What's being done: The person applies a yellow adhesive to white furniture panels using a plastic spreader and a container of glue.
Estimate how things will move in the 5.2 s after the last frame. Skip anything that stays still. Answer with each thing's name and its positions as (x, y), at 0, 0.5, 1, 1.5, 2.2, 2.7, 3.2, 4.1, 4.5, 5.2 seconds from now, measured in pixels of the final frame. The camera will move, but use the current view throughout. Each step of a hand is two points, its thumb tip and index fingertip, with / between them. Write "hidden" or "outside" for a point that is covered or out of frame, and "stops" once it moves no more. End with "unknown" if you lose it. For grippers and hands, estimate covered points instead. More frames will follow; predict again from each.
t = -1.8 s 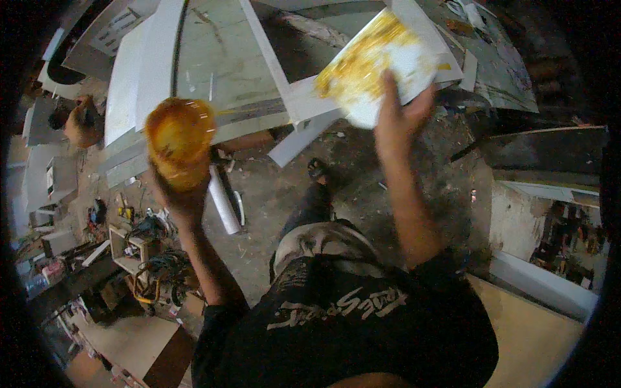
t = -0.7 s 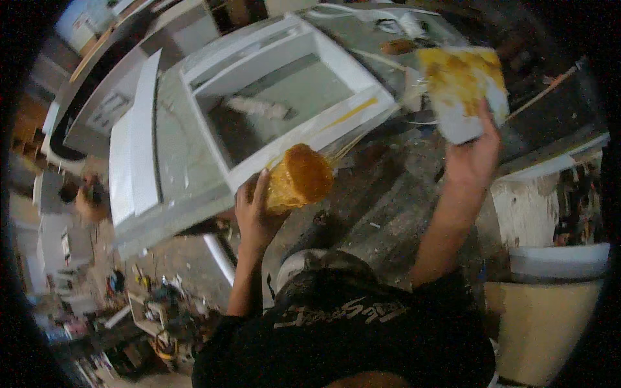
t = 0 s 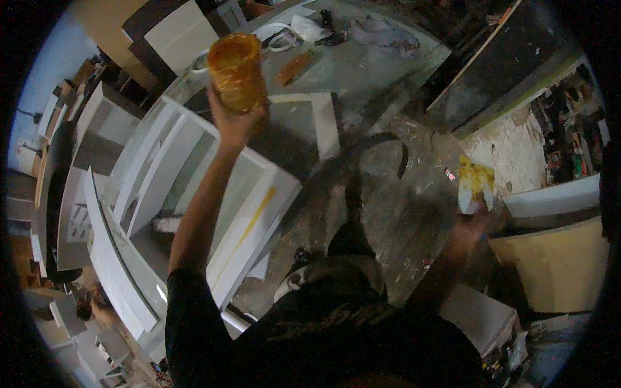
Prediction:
yellow glue container: (237, 75) (350, 41) (346, 45) stops
white glue-stained plastic spreader: (475, 185) (473, 129) (463, 119) (470, 116) (420, 105) (429, 113) (413, 126) (400, 224) (393, 255) (362, 262)
left hand: (264, 105)/(220, 77) (359, 57)/(325, 46) (360, 64)/(324, 52) (361, 76)/(329, 56) (316, 267)/(315, 239) (279, 262)/(275, 225) (240, 341)/(243, 327) (202, 327)/(210, 321) (205, 330)/(211, 321) (207, 350)/(194, 345)
right hand: (466, 201)/(479, 194) (480, 133)/(476, 131) (471, 121)/(468, 119) (473, 119)/(471, 114) (427, 102)/(421, 101) (435, 113)/(430, 110) (419, 136)/(416, 122) (406, 229)/(406, 223) (397, 264)/(396, 253) (365, 268)/(364, 256)

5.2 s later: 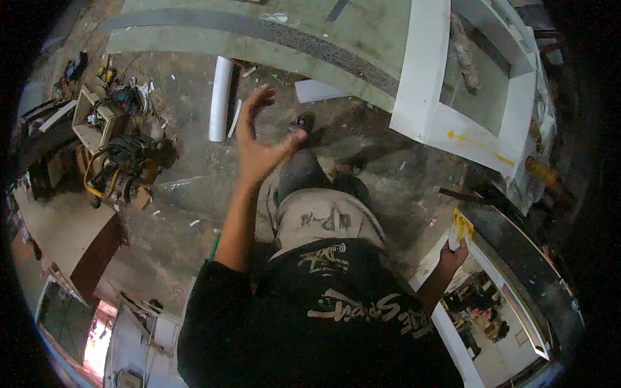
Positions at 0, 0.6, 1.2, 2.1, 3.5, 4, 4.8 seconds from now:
white glue-stained plastic spreader: (460, 230) (451, 238) (444, 242) (441, 242) (508, 192) (512, 165) (513, 163)
left hand: (300, 130)/(267, 94) (319, 75)/(326, 83) (353, 83)/(362, 90) (340, 162)/(335, 107) (347, 111)/(337, 86) (360, 89)/(356, 56) (362, 98)/(356, 66)
right hand: (460, 235)/(464, 229) (456, 244)/(454, 237) (449, 249)/(447, 243) (446, 246)/(445, 240) (508, 213)/(513, 202) (515, 180)/(515, 164) (513, 178)/(515, 160)

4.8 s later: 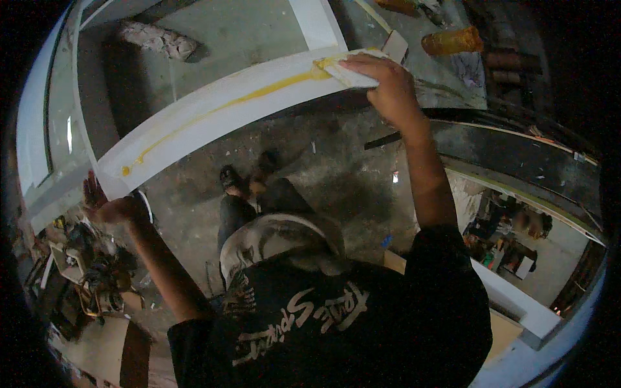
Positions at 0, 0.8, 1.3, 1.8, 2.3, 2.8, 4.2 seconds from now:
white glue-stained plastic spreader: (351, 70) (358, 72) (354, 71) (379, 75) (361, 62) (359, 74) (356, 139)
left hand: (84, 212)/(85, 179) (83, 208)/(88, 180) (82, 209)/(85, 178) (85, 200)/(90, 170) (87, 204)/(89, 179) (88, 202)/(90, 178) (88, 199)/(91, 174)
right hand: (378, 89)/(346, 64) (381, 86)/(352, 63) (378, 87)/(347, 63) (406, 93)/(374, 69) (391, 81)/(360, 58) (386, 90)/(360, 70) (388, 142)/(357, 125)

